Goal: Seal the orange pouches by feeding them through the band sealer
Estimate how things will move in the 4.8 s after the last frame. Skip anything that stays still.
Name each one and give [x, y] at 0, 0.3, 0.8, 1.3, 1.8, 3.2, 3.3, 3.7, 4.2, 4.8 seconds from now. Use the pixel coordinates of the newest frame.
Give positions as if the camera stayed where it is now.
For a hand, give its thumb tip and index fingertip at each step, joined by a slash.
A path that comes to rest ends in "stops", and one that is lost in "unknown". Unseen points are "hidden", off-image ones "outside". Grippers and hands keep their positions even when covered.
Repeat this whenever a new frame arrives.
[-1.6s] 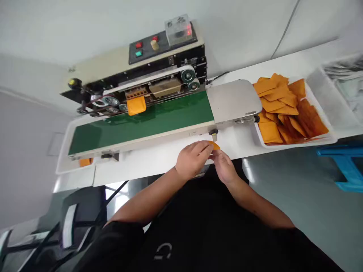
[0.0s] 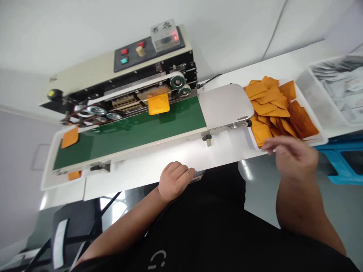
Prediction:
bunch of orange pouches: hidden hidden [271, 99] [311, 77] [260, 128] [188, 162] [189, 164] [195, 173] [207, 173] [213, 168]
orange pouch: hidden hidden hidden hidden hidden hidden hidden [184, 158] [189, 122] [189, 95]
left hand: [192, 171]/[194, 173] [196, 177]/[198, 178] [199, 180]/[199, 181] [201, 176]/[201, 179] [210, 156]/[211, 142] [173, 158]/[173, 152] [175, 162]/[179, 156] [184, 173]/[188, 165] [181, 128]/[188, 125] [185, 101]/[187, 103]
right hand: [270, 144]/[264, 139] [283, 119]/[288, 106] [266, 114]/[263, 101] [300, 88]/[306, 81] [249, 138]/[248, 120] [190, 164]/[190, 154] [190, 166]/[190, 155] [197, 173]/[192, 162] [207, 171]/[200, 160] [214, 165]/[206, 157]

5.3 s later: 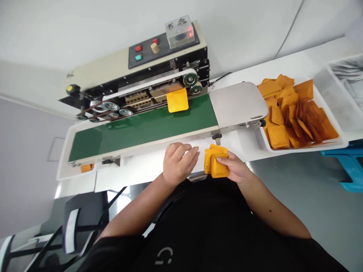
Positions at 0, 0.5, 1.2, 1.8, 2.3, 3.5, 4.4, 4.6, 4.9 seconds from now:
bunch of orange pouches: [217, 162] [210, 160] [208, 165] [207, 167] [211, 160] [214, 160] [209, 154] stops
orange pouch: hidden hidden hidden hidden [183, 162] [190, 97] [137, 122] stops
left hand: [197, 154]/[201, 150] [201, 166]/[200, 153] [202, 177]/[205, 162] [193, 168]/[200, 165] [184, 168]/[189, 167] [200, 117]/[197, 109] [206, 171]/[214, 165] stops
right hand: [215, 158]/[212, 151] [210, 157]/[210, 149] [207, 160]/[204, 154] [204, 162]/[199, 156] [209, 156]/[206, 150] [213, 155]/[209, 147] [212, 148]/[209, 144] [214, 146]/[208, 144] [212, 149]/[209, 144]

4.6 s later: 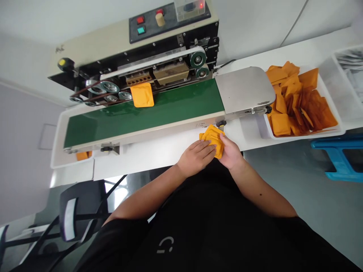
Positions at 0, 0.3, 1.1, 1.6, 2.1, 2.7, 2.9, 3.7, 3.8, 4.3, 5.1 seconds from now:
bunch of orange pouches: [213, 141] [212, 141] [212, 147] [212, 142] [213, 142] [208, 145] [202, 148] [186, 143] [186, 143] [192, 147] [206, 152]
orange pouch: hidden hidden [214, 132] [210, 82] [196, 79] [166, 88] stops
left hand: [209, 156]/[217, 153] [209, 156]/[215, 151] [204, 137]/[213, 134] [206, 84]/[206, 90] [203, 88]/[197, 88] [200, 150]/[196, 144] [197, 146]/[199, 145] [181, 142]/[184, 141] [180, 141]/[184, 140] [184, 144]/[188, 140] [192, 144]/[199, 143]
right hand: [218, 132]/[211, 131] [216, 135]/[212, 132] [215, 136]/[214, 132] [216, 135]/[213, 130] [217, 136]/[213, 131] [211, 138]/[210, 136] [202, 141]/[203, 139] [188, 150]/[193, 142] [188, 150]/[192, 144] [190, 148]/[192, 146] [205, 146]/[204, 143]

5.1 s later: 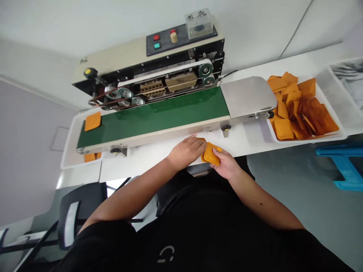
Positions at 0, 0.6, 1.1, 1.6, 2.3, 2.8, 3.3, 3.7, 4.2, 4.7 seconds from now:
bunch of orange pouches: [212, 154] [217, 150] [219, 148] [216, 144] [203, 161] hidden hidden hidden hidden hidden
orange pouch: hidden [228, 85] [216, 77] [103, 115] [103, 115] [103, 115] [103, 115] [103, 115] [103, 115] hidden
orange pouch: hidden hidden hidden hidden hidden [174, 166] [181, 147] [200, 130] [202, 130] [217, 100]
left hand: [199, 146]/[205, 145] [218, 93]/[220, 96] [213, 86]/[212, 88] [214, 158]/[216, 148] [198, 166]/[204, 155] [182, 162]/[182, 162] [188, 147]/[185, 143] [205, 137]/[197, 129] [202, 128]/[202, 127] [220, 105]/[211, 98]
right hand: [211, 148]/[209, 146] [219, 144]/[214, 142] [221, 142]/[216, 141] [216, 141]/[213, 139] [204, 155]/[203, 148] [202, 147]/[204, 141] [203, 144]/[201, 138] stops

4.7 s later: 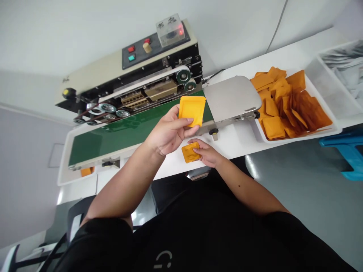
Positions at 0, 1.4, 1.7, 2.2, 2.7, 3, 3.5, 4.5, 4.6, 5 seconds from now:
orange pouch: [192, 111] [188, 88] [86, 129] [86, 129] [86, 129] [86, 129] [86, 129] [86, 129] [86, 129] hidden
orange pouch: [191, 153] [195, 152] [198, 149] [187, 153] [172, 155] [180, 145] [202, 118] [180, 86] [175, 89] [11, 162]
left hand: [196, 115]/[188, 108] [189, 103]/[185, 98] [199, 160]/[195, 154] [191, 163]/[191, 159] [184, 159]/[184, 155] [175, 159]/[182, 153] [196, 119]/[198, 121] [193, 108]/[188, 105] [191, 110]/[186, 109] [193, 165]/[192, 168]
right hand: [192, 150]/[189, 144] [192, 152]/[190, 146] [195, 148]/[191, 144] [193, 149]/[193, 145] [189, 156]/[185, 151] [189, 156]/[184, 153] [190, 154]/[184, 154] [190, 155]/[184, 153] [190, 155]/[184, 153] [204, 174]/[196, 172]

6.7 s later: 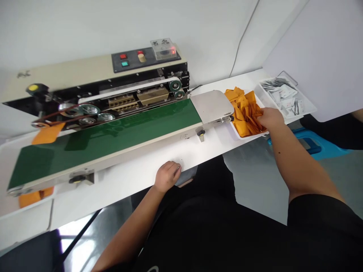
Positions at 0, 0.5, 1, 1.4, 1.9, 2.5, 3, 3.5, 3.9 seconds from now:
bunch of orange pouches: [258, 116] [263, 111] [254, 113] [244, 116] [189, 152] [173, 162] [169, 165] [168, 165] [167, 162]
orange pouch: hidden hidden hidden hidden [197, 153] [201, 139] [189, 96] [172, 98] [158, 104]
left hand: [179, 168]/[181, 169] [179, 169]/[181, 171] [180, 168]/[181, 170] [195, 158]/[194, 153] [184, 150]/[188, 146] [166, 160]/[170, 155] [163, 164]/[168, 160] [162, 163]/[166, 160] [162, 160]/[166, 157]
right hand: [256, 119]/[259, 117] [269, 110]/[268, 106] unknown

